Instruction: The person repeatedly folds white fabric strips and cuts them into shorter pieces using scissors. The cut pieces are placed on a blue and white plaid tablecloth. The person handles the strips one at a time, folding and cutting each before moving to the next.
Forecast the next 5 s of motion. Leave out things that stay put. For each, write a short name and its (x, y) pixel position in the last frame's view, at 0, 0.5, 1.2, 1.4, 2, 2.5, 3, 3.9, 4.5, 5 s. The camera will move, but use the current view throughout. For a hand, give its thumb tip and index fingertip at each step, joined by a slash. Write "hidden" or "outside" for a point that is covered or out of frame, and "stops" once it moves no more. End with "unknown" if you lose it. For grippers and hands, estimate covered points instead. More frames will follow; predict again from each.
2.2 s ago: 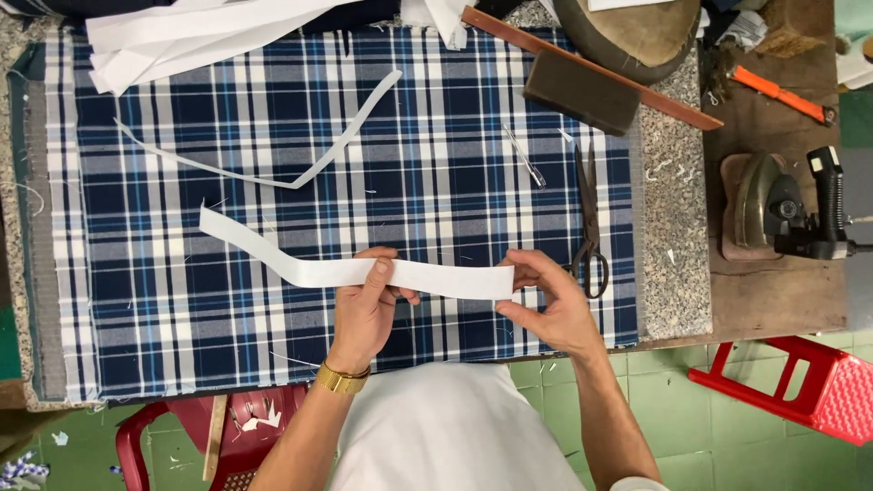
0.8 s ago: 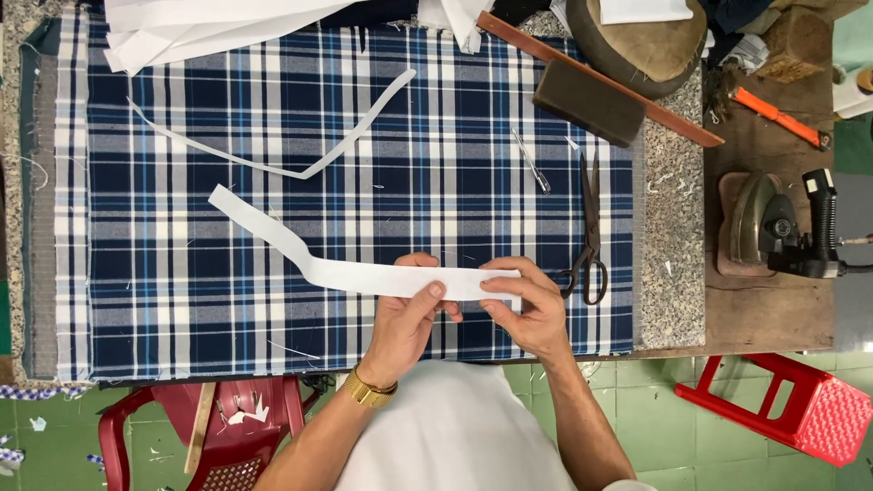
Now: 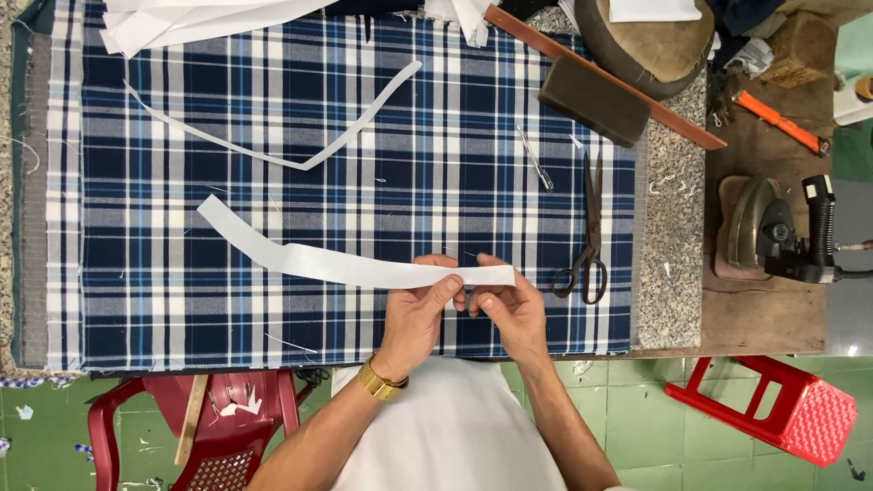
large dark tailor's scissors: (592, 239) (592, 239) (592, 239) (592, 239) (592, 229) (591, 244) (502, 310) (485, 307) (486, 305) (582, 243)
white fabric strip: (348, 269) (349, 269) (346, 249) (347, 250) (316, 235) (307, 226) (302, 214) (306, 224) (307, 218) (371, 239)
small white fabric scrap: hidden hidden hidden hidden hidden hidden hidden hidden (457, 205) (469, 131)
left hand: (459, 277)/(458, 263) (458, 277)/(459, 264) (469, 270)/(474, 269) (469, 271)/(475, 271) (436, 259)/(443, 256) (432, 251)/(435, 246) (416, 224)/(425, 222) (422, 233)/(433, 229) (428, 233)/(437, 232) (446, 295)/(442, 283)
right hand: (483, 296)/(484, 261) (481, 283)/(473, 274) (490, 271)/(470, 277) (500, 275)/(486, 277) (575, 276)/(587, 252) (578, 287)/(596, 253) (512, 368)/(496, 325) (488, 364)/(488, 317) (486, 357)/(489, 315) (560, 280)/(584, 265)

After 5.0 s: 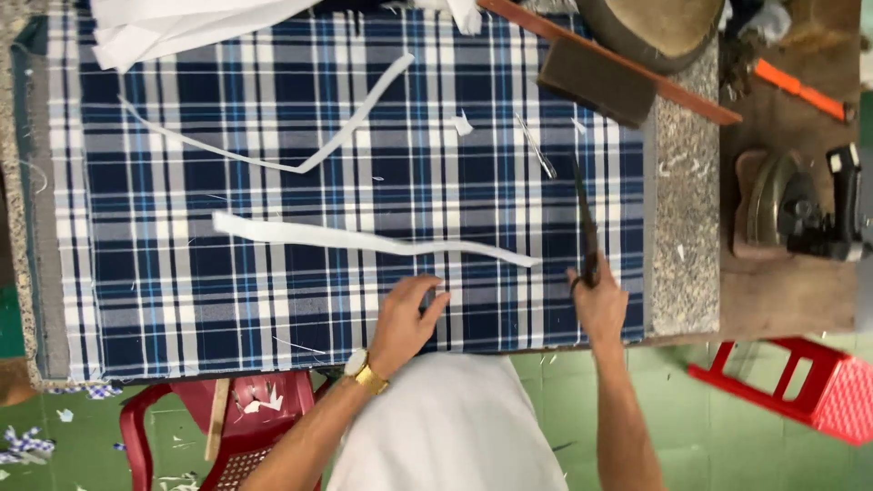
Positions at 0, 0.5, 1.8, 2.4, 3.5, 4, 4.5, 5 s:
large dark tailor's scissors: (588, 232) (602, 208) stops
white fabric strip: (368, 241) (375, 240) (322, 237) (376, 272) (406, 212) (352, 85) stops
white fabric strip: (300, 169) (300, 169) (300, 169) (375, 257) (406, 206) (352, 77) stops
long white fabric strip: hidden hidden outside outside outside outside outside (286, 92)
long white fabric strip: hidden hidden hidden hidden hidden hidden outside (356, 215)
small white fabric scrap: (462, 124) (462, 124) (492, 173) hidden hidden hidden hidden hidden
left hand: (447, 294)/(443, 282) (469, 269)/(473, 247) (378, 221)/(367, 220) (458, 249)/(464, 195) (291, 254)/(305, 233) (272, 20)/outside outside (348, 217)/(361, 201)
right hand: (566, 271)/(591, 255) (575, 240)/(579, 231) (487, 175)/(496, 174) (506, 279)/(494, 258) (522, 168)/(513, 163) (485, 107)/(485, 107) (581, 266)/(566, 257) (490, 197)/(458, 186)

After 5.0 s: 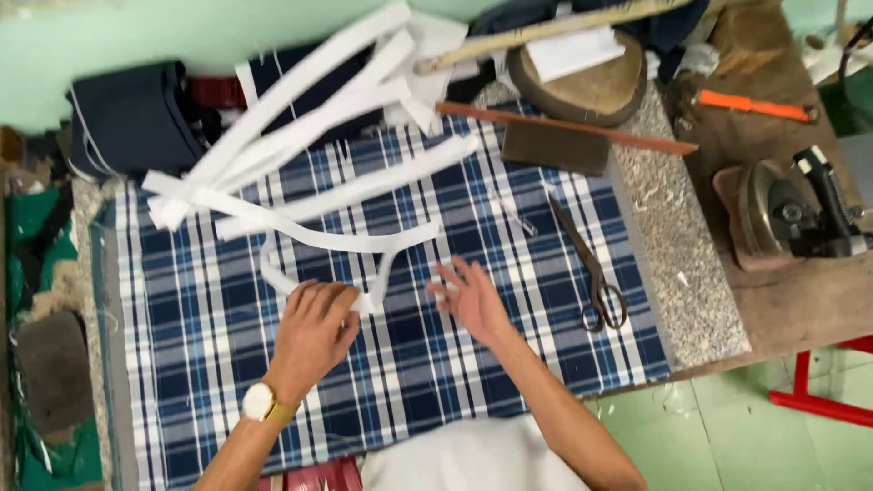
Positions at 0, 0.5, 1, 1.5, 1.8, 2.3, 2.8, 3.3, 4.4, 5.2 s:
long white fabric strip: (286, 226) (291, 251) (329, 292) (362, 325) (353, 352) (372, 383) (388, 347) (391, 387) (353, 389) (363, 386)
long white fabric strip: (357, 306) (333, 371) (317, 293) (357, 326) (350, 337) (386, 324) (371, 353) (372, 394) (435, 420) (464, 440)
left hand: (351, 308)/(359, 294) (329, 381)/(329, 363) (348, 349)/(328, 336) (294, 299)/(299, 287) (284, 333)/(327, 321) (317, 421)/(387, 366) (488, 417)/(487, 402) (475, 368)/(478, 335) (430, 338)/(436, 327) (435, 338)/(445, 328)
right hand: (476, 264)/(449, 259) (428, 274)/(435, 243) (473, 323)/(472, 319) (524, 345)/(521, 331) (516, 311)/(509, 299) (556, 280)/(551, 270) (549, 287)/(547, 279) (538, 289)/(532, 277) (470, 339)/(461, 345) (479, 336)/(470, 333)

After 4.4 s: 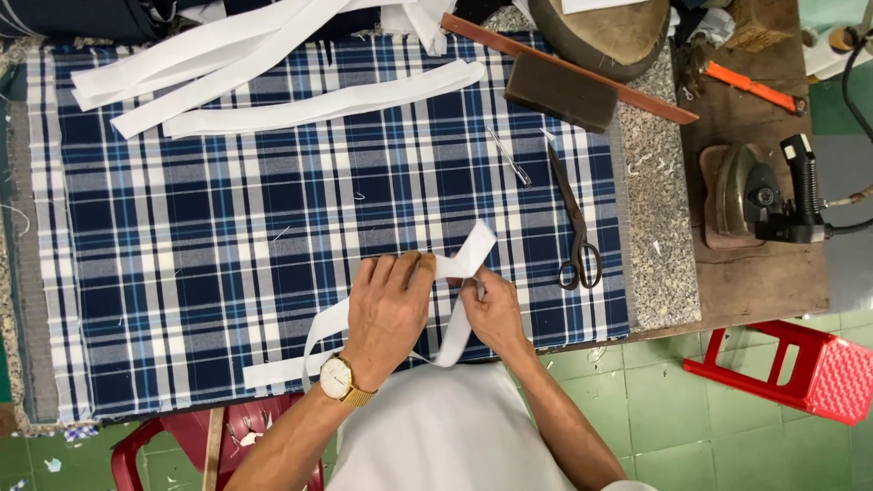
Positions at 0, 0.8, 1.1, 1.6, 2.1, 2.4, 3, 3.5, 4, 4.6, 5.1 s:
long white fabric strip: (334, 318) (343, 317) (328, 317) (339, 329) (357, 227) (301, 336) (299, 328) (310, 341) (305, 342) (285, 267) (331, 305)
long white fabric strip: (420, 357) (445, 379) (446, 376) (441, 383) (436, 365) (420, 369) (358, 252) (357, 216) stops
left hand: (426, 272)/(434, 260) (429, 273)/(441, 263) (411, 263)/(425, 253) (425, 281)/(434, 273) (332, 237)/(353, 225) (404, 246)/(410, 237) (372, 225)/(390, 222) (394, 262)/(407, 269) (387, 262)/(407, 258) (398, 283)/(411, 268) (372, 266)/(414, 250)
right hand: (462, 280)/(451, 284) (468, 279)/(458, 275) (472, 273)/(464, 277) (471, 262)/(464, 249) (504, 254)/(502, 256) (490, 243)/(485, 236) (485, 190)/(485, 175) (460, 252)/(448, 245) (475, 261)/(456, 251) (474, 255)/(474, 233) (478, 279)/(476, 280)

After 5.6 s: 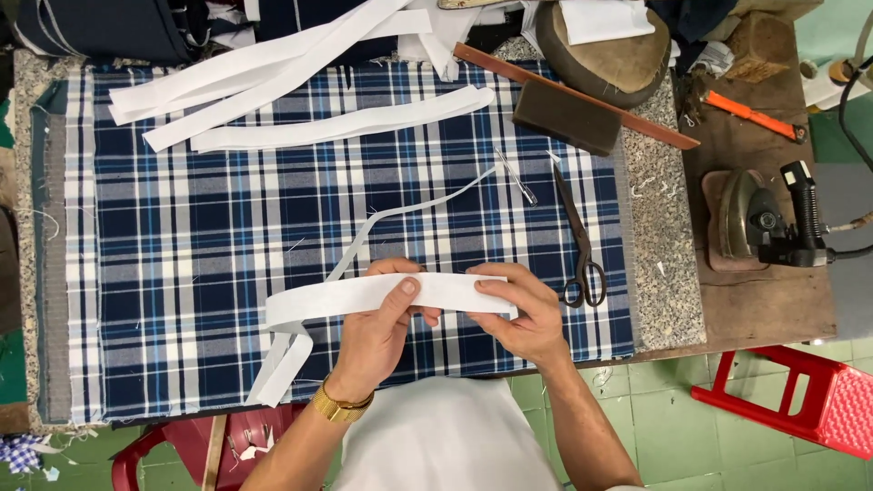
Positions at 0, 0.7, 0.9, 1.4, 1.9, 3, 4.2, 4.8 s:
long white fabric strip: (316, 300) (312, 306) (310, 315) (289, 291) (289, 286) (294, 277) (290, 221) (285, 218)
left hand: (412, 282)/(416, 272) (447, 316)/(439, 274) (442, 309)/(439, 282) (438, 289)/(436, 279) (435, 289)/(435, 282) (446, 289)/(449, 282) (453, 285)/(457, 288) (447, 276)/(451, 272)
right hand: (471, 305)/(477, 286) (465, 304)/(466, 298) (463, 302)/(463, 297) (462, 296)/(473, 257) (463, 294)/(456, 290) (460, 286)/(456, 296) (460, 287)/(454, 302) (575, 289)/(578, 265)

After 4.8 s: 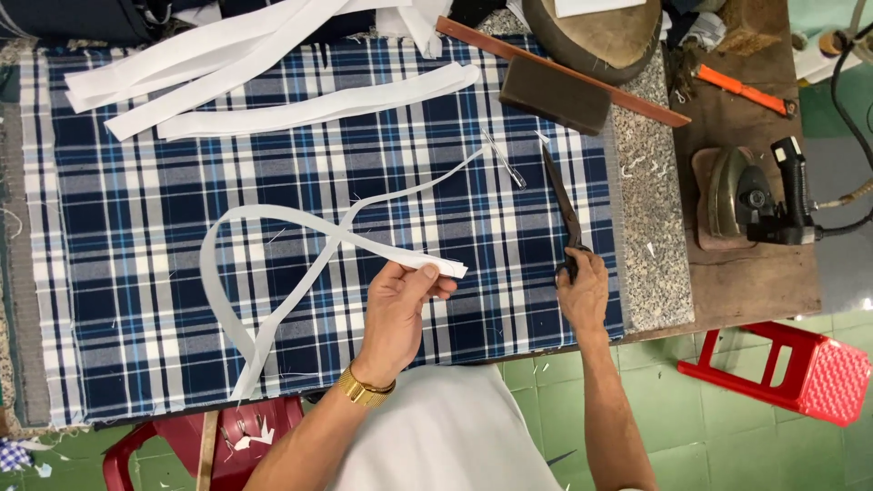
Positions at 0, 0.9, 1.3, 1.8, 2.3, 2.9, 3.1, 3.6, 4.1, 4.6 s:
large dark tailor's scissors: (570, 221) (485, 284) (451, 297) (444, 283) stops
long white fabric strip: (259, 211) (220, 223) (204, 233) (199, 242) (192, 243) (188, 244) (188, 246) (190, 250) (189, 248) (195, 244)
left hand: (434, 268)/(437, 263) (417, 239)/(418, 243) (414, 238)/(416, 240) (413, 242)/(413, 248) (409, 245)/(408, 249) (409, 245)/(409, 247) (409, 246)/(408, 250) (411, 245)/(412, 252) stops
right hand: (566, 273)/(569, 249) (504, 347)/(467, 299) (469, 364)/(445, 301) (458, 355)/(442, 290) (452, 355)/(442, 286) (450, 355)/(440, 284) (448, 354)/(442, 284) (451, 349)/(442, 286) (454, 348)/(444, 288) (454, 349)/(451, 284)

